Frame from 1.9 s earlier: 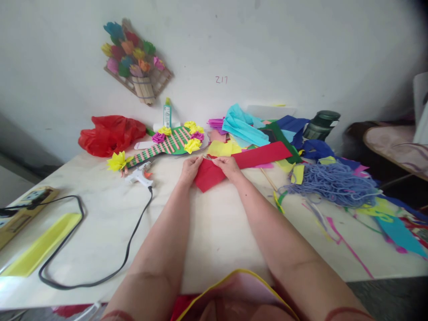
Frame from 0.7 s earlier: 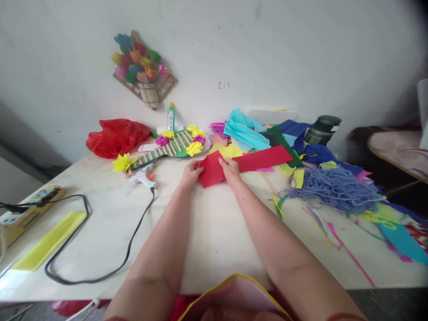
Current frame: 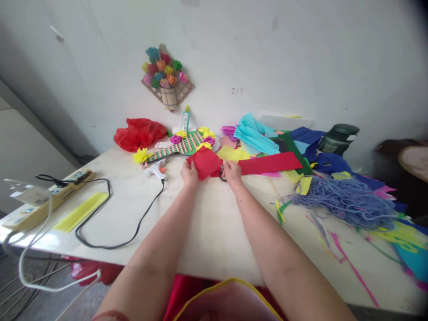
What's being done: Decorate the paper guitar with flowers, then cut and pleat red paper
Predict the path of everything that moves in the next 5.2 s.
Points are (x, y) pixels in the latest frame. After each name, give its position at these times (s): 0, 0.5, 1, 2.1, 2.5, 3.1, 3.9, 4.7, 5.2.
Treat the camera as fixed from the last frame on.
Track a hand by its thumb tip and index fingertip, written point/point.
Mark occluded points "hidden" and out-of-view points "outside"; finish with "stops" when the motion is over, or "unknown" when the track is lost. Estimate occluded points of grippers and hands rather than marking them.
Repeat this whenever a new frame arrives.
red paper square: (205, 163) (191, 171) (188, 173) (184, 169) stops
yellow paper piece: (229, 154) (229, 154) (229, 154) (229, 154) (229, 154) (229, 154) (228, 137) (224, 143) (224, 143)
left hand: (192, 162)/(193, 165) (181, 170)/(175, 165) (214, 177)/(210, 170) (208, 172)/(202, 166) (207, 171)/(201, 166) (207, 171)/(202, 166) (207, 169)/(203, 164) (208, 170)/(205, 165) (208, 170)/(205, 166)
right hand: (224, 160)/(224, 169) (234, 162)/(231, 160) (223, 170)/(222, 168) (218, 175)/(218, 170) (217, 172)/(218, 168) (221, 160)/(226, 162) (225, 150)/(227, 145) (218, 172)/(219, 171) (219, 175)/(216, 170)

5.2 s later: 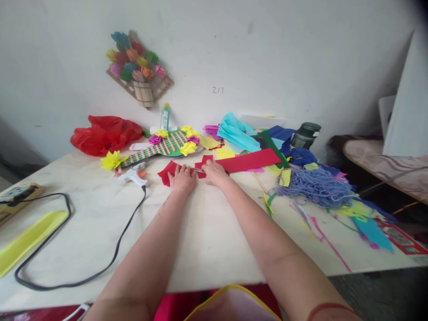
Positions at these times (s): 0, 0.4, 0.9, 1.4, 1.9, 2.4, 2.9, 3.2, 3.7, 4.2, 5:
black-handled scissors: (204, 174) (212, 159) (243, 172) stops
left hand: (195, 171)/(191, 167) (196, 171)/(191, 167) (195, 171)/(190, 167) (196, 171)/(191, 167) (193, 161)/(197, 156) (203, 168)/(200, 162) (202, 169)/(198, 166) (195, 169)/(196, 165) (199, 168)/(196, 162) (204, 171)/(199, 169) (204, 171)/(203, 165)
right hand: (207, 176)/(203, 171) (216, 165)/(210, 158) (206, 170)/(207, 164) (214, 159)/(211, 160) (219, 162)/(219, 161) (217, 157)/(214, 162) (212, 165)/(211, 161) (217, 163)/(215, 163) (207, 166)/(207, 160) (206, 168)/(205, 166) (206, 170)/(206, 170)

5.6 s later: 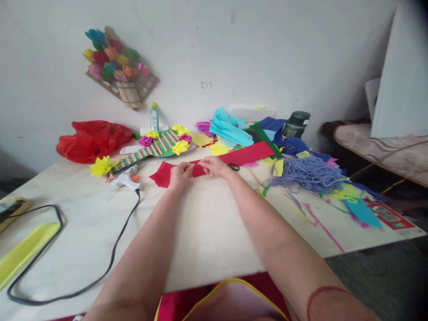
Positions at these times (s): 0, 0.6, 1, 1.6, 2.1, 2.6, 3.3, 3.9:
black-handled scissors: (233, 167) (233, 167) (233, 167) (233, 167) (233, 167) (236, 167) (237, 168) (217, 176)
small red paper piece: (197, 166) (198, 162) (254, 133) (255, 158) (282, 157) stops
left hand: (194, 165)/(193, 170) (195, 163)/(191, 157) (206, 171)/(204, 155) (192, 164)/(192, 160) (177, 161)/(178, 158) (188, 167)/(187, 166) (196, 171)/(191, 174) (194, 170)/(191, 172)
right hand: (200, 164)/(201, 169) (206, 163)/(207, 168) (248, 144)/(245, 144) (242, 145)/(239, 146) (209, 161)/(208, 160) (219, 164)/(216, 160) (218, 164)/(217, 159) (214, 162)/(214, 159)

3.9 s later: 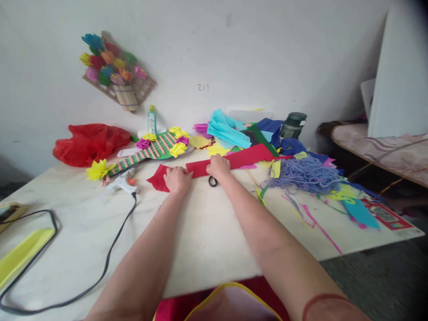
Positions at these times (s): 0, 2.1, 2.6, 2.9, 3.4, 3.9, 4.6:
pink paper square: (248, 167) hidden (222, 154) (204, 163) (195, 164) (193, 170) (194, 168)
left hand: (192, 172)/(188, 174) (189, 168)/(187, 164) (187, 166)/(185, 163) (183, 159)/(190, 160) (184, 162)/(184, 164) unknown

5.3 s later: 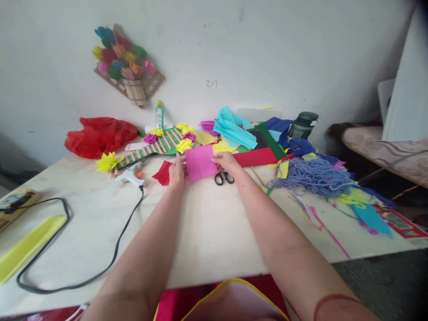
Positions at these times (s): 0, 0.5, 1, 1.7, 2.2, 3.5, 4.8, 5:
black-handled scissors: (223, 176) (223, 176) (223, 176) (223, 176) (223, 176) (245, 174) (240, 173) (240, 173)
pink paper square: (201, 163) (201, 162) (219, 145) (216, 142) hidden (211, 143) stops
left hand: (182, 154)/(187, 160) (190, 159)/(190, 163) (191, 159)/(188, 159) (185, 159)/(185, 160) (196, 164)/(197, 164) (209, 174)/(201, 164) (189, 169)/(186, 166) (187, 169)/(185, 165)
right hand: (209, 160)/(212, 161) (211, 159)/(214, 160) (228, 151)/(227, 151) (224, 146)/(223, 144) unknown

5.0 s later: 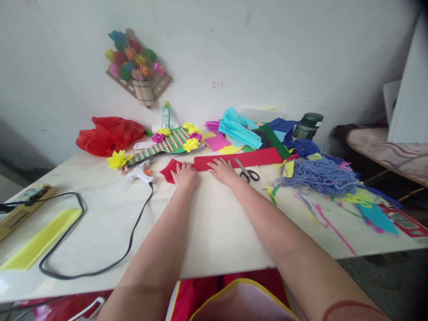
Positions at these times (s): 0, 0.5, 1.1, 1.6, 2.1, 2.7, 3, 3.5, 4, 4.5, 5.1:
red paper square: (173, 170) (173, 170) (173, 167) (201, 163) (205, 169) (213, 172) (206, 164) stops
left hand: (193, 167)/(191, 163) (195, 168)/(186, 165) (185, 167)/(185, 168) (199, 161)/(200, 162) (188, 157)/(186, 156) (205, 163)/(201, 166) (195, 157)/(192, 162) (200, 163)/(195, 153) (201, 167)/(196, 156) (200, 169)/(191, 160) (199, 170)/(193, 164)
right hand: (209, 169)/(208, 163) (209, 169)/(208, 163) (211, 168)/(209, 163) (207, 158)/(203, 160) (211, 160)/(214, 162) (215, 157)/(214, 160) (213, 156)/(213, 160) (214, 160)/(217, 156) (216, 162)/(215, 159) stops

